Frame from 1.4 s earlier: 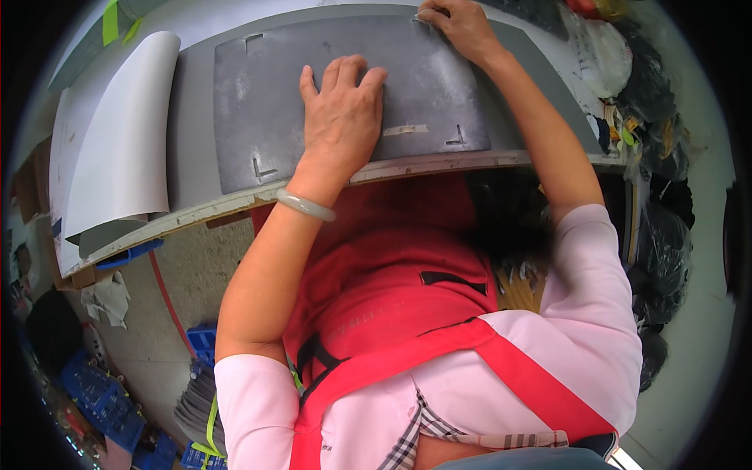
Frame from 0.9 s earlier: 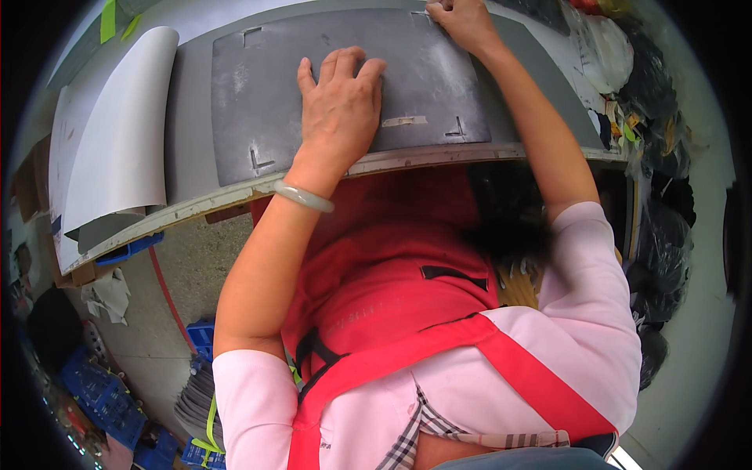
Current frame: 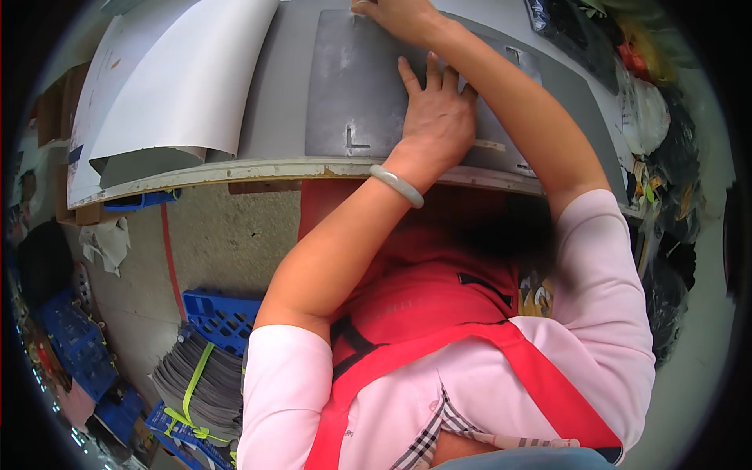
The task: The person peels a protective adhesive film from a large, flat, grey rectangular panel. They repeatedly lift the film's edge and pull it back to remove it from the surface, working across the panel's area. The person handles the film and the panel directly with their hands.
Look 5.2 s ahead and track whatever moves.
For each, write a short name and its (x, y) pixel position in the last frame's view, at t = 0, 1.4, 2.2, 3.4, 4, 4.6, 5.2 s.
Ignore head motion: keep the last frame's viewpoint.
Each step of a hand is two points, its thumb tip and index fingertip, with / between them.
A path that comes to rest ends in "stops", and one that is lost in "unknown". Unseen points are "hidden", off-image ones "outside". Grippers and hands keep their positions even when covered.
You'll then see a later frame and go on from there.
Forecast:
grey slotted template panel: (423, 92) (423, 92) (423, 92) (451, 47) (455, 35) (453, 46) (425, 80)
small white chalk: (355, 14) (355, 139) (472, 64) hidden (633, 90) (596, 86) (521, 69)
grey sheet with white backing: (282, 88) (282, 88) (282, 88) (404, 104) (298, 107) (199, 71) (185, 76)
left hand: (470, 100)/(471, 75) (472, 98)/(468, 70) (472, 92)/(468, 68) (443, 150)/(449, 138) (444, 26)/(434, 6) (99, 130)/(98, 132) (345, 151)/(348, 133)
right hand: (355, 8)/(358, 5) (365, 113)/(373, 102) (475, 69)/(473, 61) (586, 83)/(573, 62) (635, 95)/(617, 71) (599, 90)/(579, 75) (520, 68)/(519, 71)

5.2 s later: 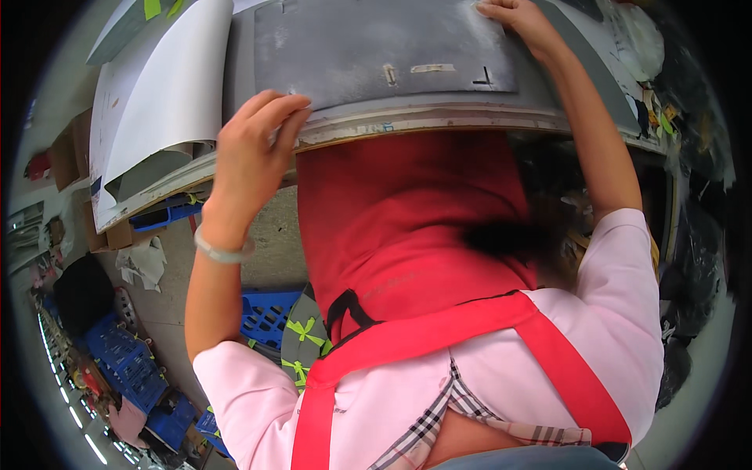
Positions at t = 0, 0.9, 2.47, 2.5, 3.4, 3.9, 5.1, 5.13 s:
grey slotted template panel: (382, 41) (390, 53) stops
small white chalk: (481, 8) hidden (501, 21) (501, 18) (501, 91) (507, 60) outside outside
left hand: (302, 117)/(302, 101) (325, 116)/(322, 101) (417, 54)/(413, 52) (425, 50)/(422, 50) (421, 47)/(427, 29) stops
right hand: (478, 7)/(480, 11) (490, 15)/(493, 20) (497, 22)/(501, 24) (499, 22)/(502, 23) (504, 90)/(505, 85) (507, 65)/(506, 61) outside outside

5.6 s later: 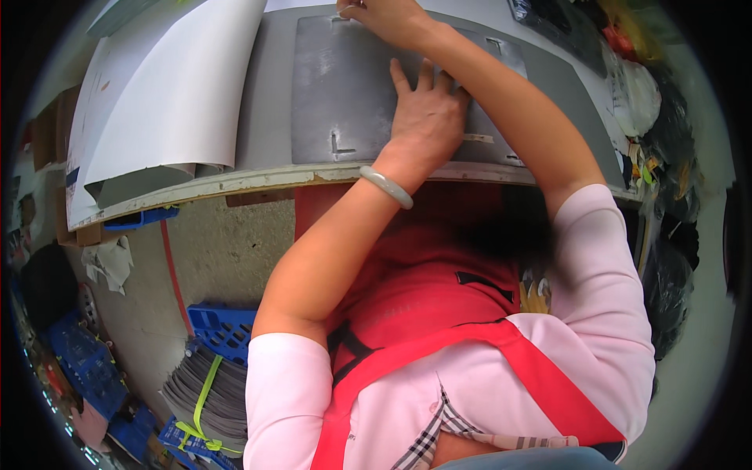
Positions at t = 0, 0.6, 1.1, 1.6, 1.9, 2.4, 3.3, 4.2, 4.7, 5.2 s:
grey slotted template panel: (409, 92) (409, 92) (409, 92) (409, 92) (409, 92) (409, 92) (408, 79) (427, 45) (441, 57) (441, 61)
small white chalk: (342, 16) (335, 19) (349, 114) (342, 121) (347, 133) (375, 137) (525, 57) hidden hidden hidden
grey sheet with white backing: (269, 92) (269, 92) (269, 92) (269, 92) (269, 92) (269, 92) (269, 92) (269, 92) (378, 112) (386, 115)
left hand: (455, 101)/(464, 78) (456, 100)/(461, 79) (470, 104)/(473, 77) (466, 110)/(461, 81) (470, 106)/(466, 77) (464, 99)/(461, 70) (452, 93)/(452, 73) (443, 149)/(447, 137) (490, 157)/(487, 141) (488, 152)/(483, 143)
right hand: (343, 9)/(343, 8) (338, 9)/(341, 14) (341, 106)/(352, 107) (350, 129)/(357, 116) (346, 133)/(342, 116) (374, 129)/(370, 104) (534, 58)/(528, 56) (567, 66)/(547, 48) (567, 76)/(546, 60) (562, 81)/(541, 64)

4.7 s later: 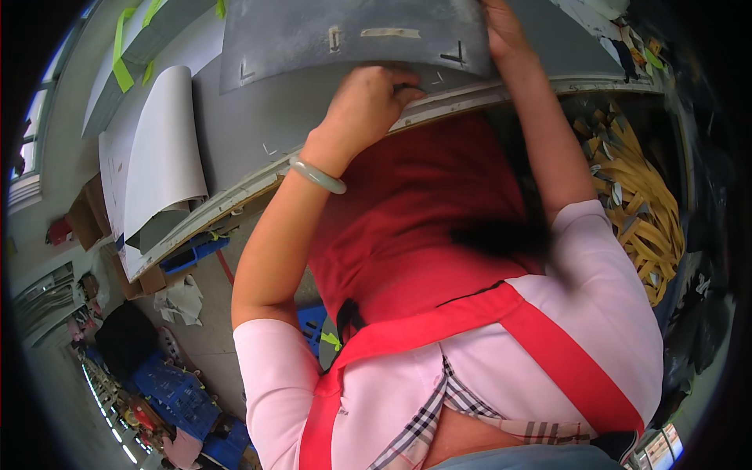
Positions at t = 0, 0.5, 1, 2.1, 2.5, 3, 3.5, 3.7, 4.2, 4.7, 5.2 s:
grey slotted template panel: (355, 26) (360, 29) (359, 33) (351, 18) (365, 16) (382, 29) (349, 63) (335, 67) (343, 69) stops
small white chalk: hidden hidden hidden outside (490, 1) (497, 1) outside hidden hidden hidden hidden
grey sheet with white backing: (300, 106) (306, 105) (305, 108) (294, 115) (303, 110) (180, 145) (169, 156) stops
left hand: (420, 94)/(414, 80) (417, 90)/(412, 84) (417, 95)/(409, 83) (499, 48)/(499, 34) outside (124, 228)/(124, 232) (172, 161)/(171, 148) (273, 152)/(266, 141) (286, 153)/(280, 137) (284, 152)/(279, 140) (282, 155)/(278, 143)
right hand: outside outside outside outside outside (497, 4)/(471, 3) outside outside outside outside/(428, 1) outside/(424, 1)

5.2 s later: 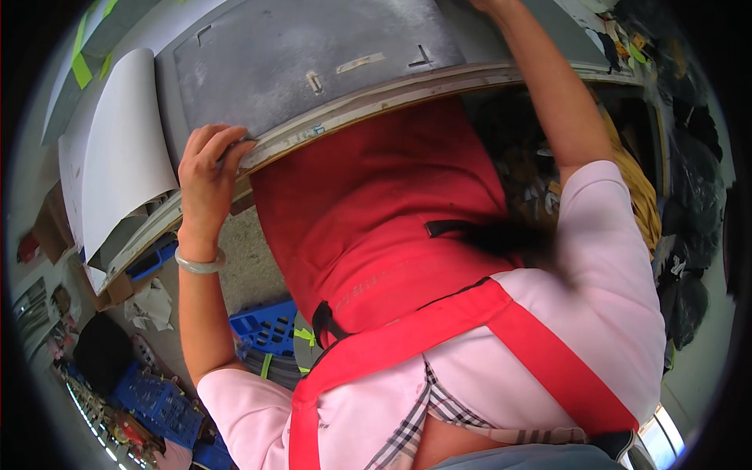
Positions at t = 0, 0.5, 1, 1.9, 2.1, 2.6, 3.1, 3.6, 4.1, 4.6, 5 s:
small white chalk: hidden outside (434, 54) (436, 53) outside outside outside (215, 21) (230, 21) (232, 69) (238, 125)
left hand: (245, 144)/(241, 132) (357, 40)/(351, 41) (347, 35)/(350, 12) (352, 36)/(347, 17) (348, 38)/(346, 17) (353, 38)/(351, 18) (351, 39)/(349, 16) (361, 33)/(356, 12) (362, 32)/(353, 11) (357, 34)/(347, 15) (364, 39)/(349, 11)
right hand: outside outside (435, 54)/(435, 50) (434, 46)/(440, 49) outside outside outside (210, 16)/(214, 12) (215, 15)/(224, 11) (212, 27)/(220, 27) (229, 119)/(243, 112)

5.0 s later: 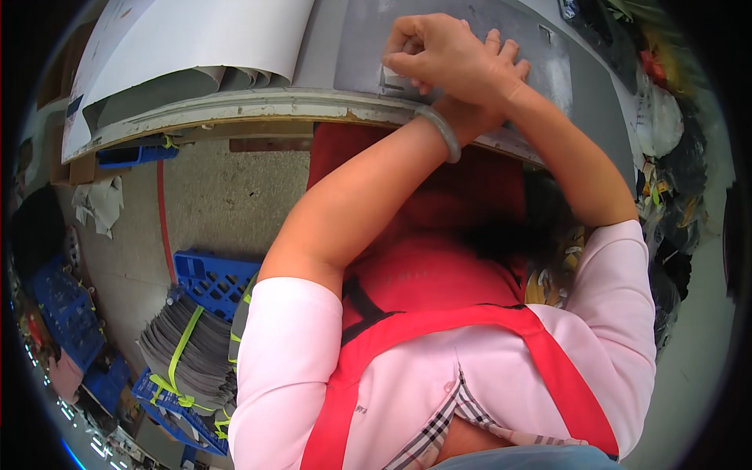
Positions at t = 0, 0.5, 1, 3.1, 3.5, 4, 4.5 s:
grey slotted template panel: (456, 56) (456, 56) (456, 56) (476, 31) (476, 38) (499, 38) (504, 45)
small white chalk: (389, 70) (402, 68) (412, 58) hidden hidden hidden (621, 102)
grey sheet with white backing: (321, 45) (321, 45) (321, 45) (321, 45) (321, 45) (354, 50) (308, 74)
left hand: (518, 89)/(522, 60) (523, 90)/(524, 61) (519, 85)/(520, 55) (497, 122)/(498, 105) (491, 114)/(496, 106) (513, 128)/(526, 120) (547, 82)/(547, 72)
right hand: (388, 60)/(400, 64) (404, 69)/(401, 55) (416, 53)/(415, 37) (588, 61)/(566, 45) (593, 65)/(569, 49) (610, 72)/(588, 52) (621, 104)/(616, 96)

